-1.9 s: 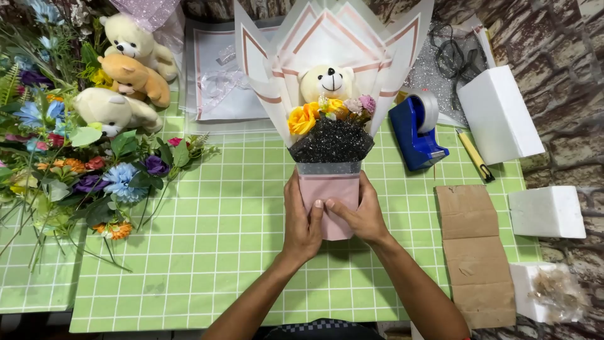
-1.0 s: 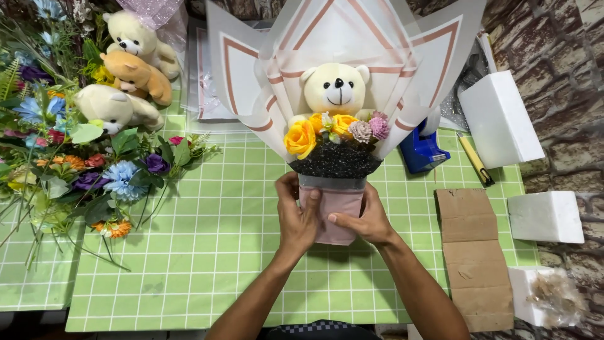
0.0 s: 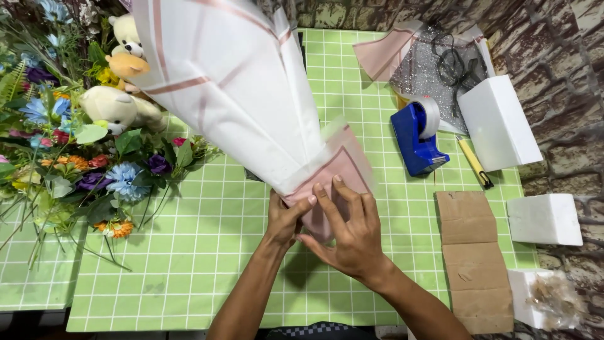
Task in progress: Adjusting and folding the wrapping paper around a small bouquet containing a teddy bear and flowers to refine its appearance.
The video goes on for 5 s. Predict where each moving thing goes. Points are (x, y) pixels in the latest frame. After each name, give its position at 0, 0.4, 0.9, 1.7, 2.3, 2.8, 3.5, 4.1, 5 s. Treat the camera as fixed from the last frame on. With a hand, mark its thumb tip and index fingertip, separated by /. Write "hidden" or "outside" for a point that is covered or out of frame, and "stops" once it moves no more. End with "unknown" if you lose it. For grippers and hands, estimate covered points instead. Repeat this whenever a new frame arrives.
teddy bear and flower bouquet in white and pink wrapping: (260, 118) (264, 129) (287, 140) (294, 151) stops
left hand: (318, 198)/(298, 173) (306, 191)/(288, 174) (308, 201)/(290, 184) (303, 212)/(319, 200) (317, 242)/(330, 204) (308, 254)/(331, 207) (313, 236)/(328, 207) (317, 238)/(323, 212) (326, 237)/(321, 227)
right hand: (298, 232)/(319, 185) (356, 183)/(385, 147) (337, 190)/(335, 191) (330, 200)/(329, 202) (336, 201)/(333, 203) (336, 202)/(334, 203) (334, 199)/(334, 199) (335, 198)/(335, 202) (337, 193)/(343, 205)

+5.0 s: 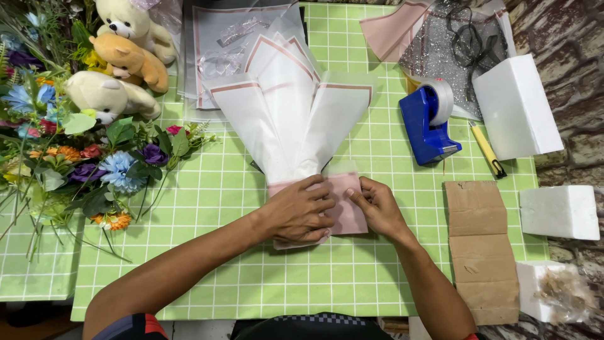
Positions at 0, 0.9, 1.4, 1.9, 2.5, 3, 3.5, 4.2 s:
left hand: (329, 232)/(324, 220) (321, 219)/(329, 208) (327, 229)/(329, 207) (324, 227)/(329, 208) (324, 227)/(319, 207) (323, 231)/(313, 186) (321, 233)/(311, 182) (310, 199)/(307, 191)
right hand: (342, 187)/(347, 200) (344, 188)/(347, 199) (350, 187)/(352, 203) (342, 186)/(353, 206) (335, 186)/(345, 207) (317, 188)/(324, 206) (306, 195)/(313, 207) (307, 223)/(304, 202)

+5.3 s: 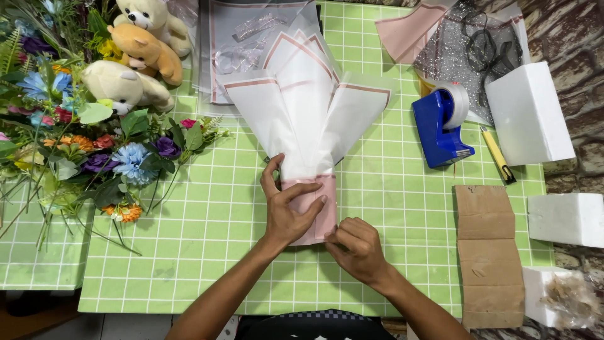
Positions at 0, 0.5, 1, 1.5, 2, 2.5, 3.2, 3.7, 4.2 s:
left hand: (324, 197)/(318, 185) (326, 199)/(300, 181) (309, 198)/(306, 178) (320, 198)/(315, 176) (328, 196)/(323, 176) (332, 192)/(329, 174) (332, 190)/(331, 168) (321, 179)/(319, 160) (312, 196)/(294, 186)
right hand: (325, 234)/(336, 246) (323, 193)/(319, 173) (304, 204)/(319, 179) (336, 183)/(340, 190) (352, 167)/(354, 183) (345, 167)/(343, 178) (333, 176)/(333, 183) (336, 203)/(327, 185) (336, 204)/(328, 189)

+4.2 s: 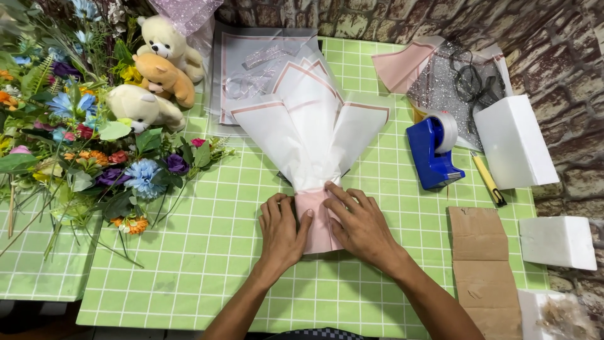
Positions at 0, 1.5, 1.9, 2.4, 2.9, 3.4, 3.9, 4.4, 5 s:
teddy bear and flower bouquet in white and pink wrapping: (312, 156) (365, 114) (346, 115) (348, 117) (345, 125) (336, 128) (342, 131) (338, 134) (346, 135)
left hand: (310, 213)/(294, 202) (340, 208)/(321, 169) (341, 202)/(317, 169) (333, 195)/(324, 170) (340, 195)/(327, 181) (342, 199)/(329, 188) (343, 200)/(331, 189) (341, 201)/(330, 200) (348, 205)/(329, 184)
right hand: (333, 220)/(325, 205) (353, 209)/(358, 180) (353, 196)/(353, 163) (333, 203)/(344, 168) (327, 211)/(332, 190) (329, 228)/(347, 168) (383, 180)/(395, 171) (422, 162)/(426, 159) (375, 204)/(381, 201)

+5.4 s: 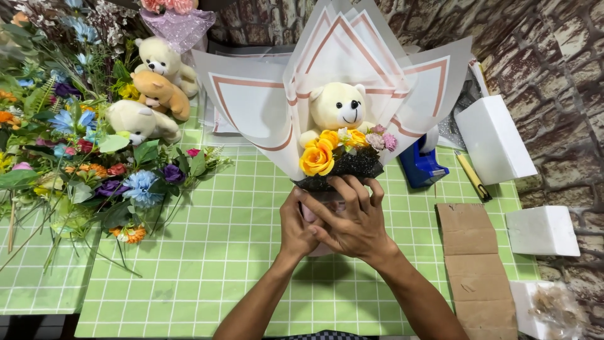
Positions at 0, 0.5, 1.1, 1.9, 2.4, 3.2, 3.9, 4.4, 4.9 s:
teddy bear and flower bouquet in white and pink wrapping: (338, 140) (347, 142) (314, 133) (324, 137) (327, 135) (332, 126) (330, 119) (322, 116) (324, 114)
left hand: (329, 209)/(321, 200) (328, 209)/(317, 199) (323, 193)/(314, 186) (334, 199)/(324, 183) (333, 197)/(314, 168) (337, 189)/(309, 171) (336, 180)/(317, 172) (328, 177)/(310, 171) (329, 177)/(312, 170)
right hand: (311, 227)/(302, 193) (315, 214)/(307, 196) (356, 193)/(366, 181) (336, 198)/(344, 175) (335, 197)/(338, 182) (336, 190)/(339, 175) (339, 191)/(346, 163) (346, 192)/(344, 167) (345, 193)/(344, 160)

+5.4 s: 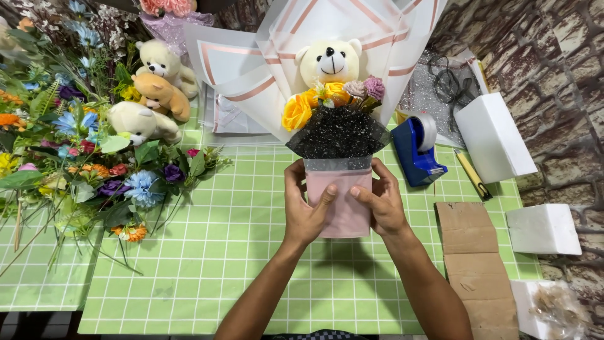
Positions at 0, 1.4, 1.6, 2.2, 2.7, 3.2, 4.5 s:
teddy bear and flower bouquet in white and pink wrapping: (333, 106) (296, 118) (298, 118) (300, 121) (274, 117) (262, 117) (223, 101)
left hand: (336, 185)/(310, 163) (324, 184)/(313, 177) (325, 185)/(312, 174) (333, 197)/(311, 175) (321, 177)/(303, 172) (318, 177)/(300, 171) (331, 161)/(300, 152)
right hand: (350, 187)/(355, 165) (336, 201)/(328, 192) (332, 205)/(328, 186) (331, 211)/(326, 189) (456, 154)/(456, 149) (443, 161)/(436, 166) (345, 163)/(361, 159)

